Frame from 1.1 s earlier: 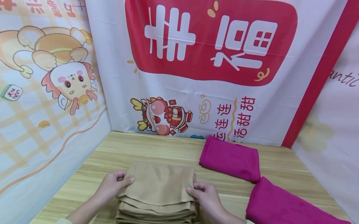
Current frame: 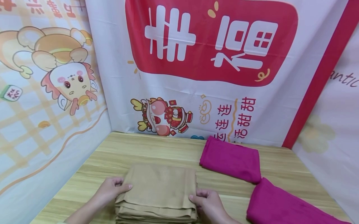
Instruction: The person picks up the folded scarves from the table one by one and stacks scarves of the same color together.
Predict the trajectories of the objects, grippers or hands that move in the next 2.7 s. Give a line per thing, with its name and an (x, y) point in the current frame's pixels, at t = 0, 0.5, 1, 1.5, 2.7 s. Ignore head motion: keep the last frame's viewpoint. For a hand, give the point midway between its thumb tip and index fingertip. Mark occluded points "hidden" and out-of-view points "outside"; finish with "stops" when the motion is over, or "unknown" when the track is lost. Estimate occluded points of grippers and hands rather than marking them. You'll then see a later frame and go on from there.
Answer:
left hand: (129, 185) (128, 187) (128, 187) (127, 184) (135, 166)
right hand: (186, 196) (187, 198) (188, 198) (191, 198) (209, 187)

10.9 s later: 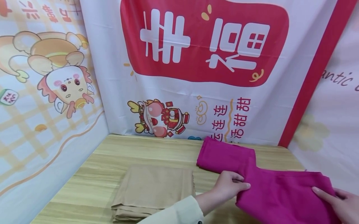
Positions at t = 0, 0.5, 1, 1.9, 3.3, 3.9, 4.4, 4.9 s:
folded magenta scarf: (286, 198) (278, 198) (272, 198) (263, 199) (258, 202) stops
left hand: (245, 183) (238, 184) (232, 187) (226, 193) (221, 200) stops

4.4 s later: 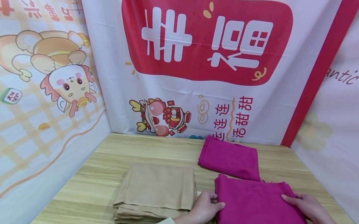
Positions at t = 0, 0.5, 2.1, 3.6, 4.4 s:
left hand: (221, 200) (222, 201) (222, 193) (208, 147) (206, 140)
right hand: (279, 198) (281, 197) (289, 193) (284, 161) (270, 154)

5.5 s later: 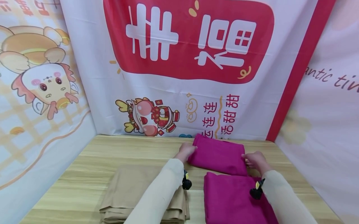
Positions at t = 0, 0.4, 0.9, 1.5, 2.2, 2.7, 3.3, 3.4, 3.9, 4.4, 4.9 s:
folded magenta scarf: (218, 156) (218, 155) (219, 155) (219, 155) (220, 155) (220, 155) (222, 155) (222, 155) (223, 153) (225, 153) (227, 152)
left hand: (192, 147) (191, 148) (193, 152) (193, 150) (194, 149) (194, 149) (197, 146) (197, 145) (199, 142) (201, 141) (203, 140)
right hand: (241, 157) (240, 158) (241, 159) (238, 158) (237, 158) (238, 157) (240, 152) (239, 151) (238, 147) (238, 144) (237, 143)

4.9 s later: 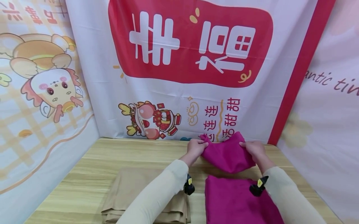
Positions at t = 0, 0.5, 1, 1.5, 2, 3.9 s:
folded magenta scarf: (228, 154) (230, 155) (234, 156) (239, 159) (245, 163) hidden
left hand: (204, 142) (206, 143) (209, 143) (213, 146) (216, 150) unknown
right hand: (238, 145) (240, 144) (245, 142) (250, 143) (259, 146) unknown

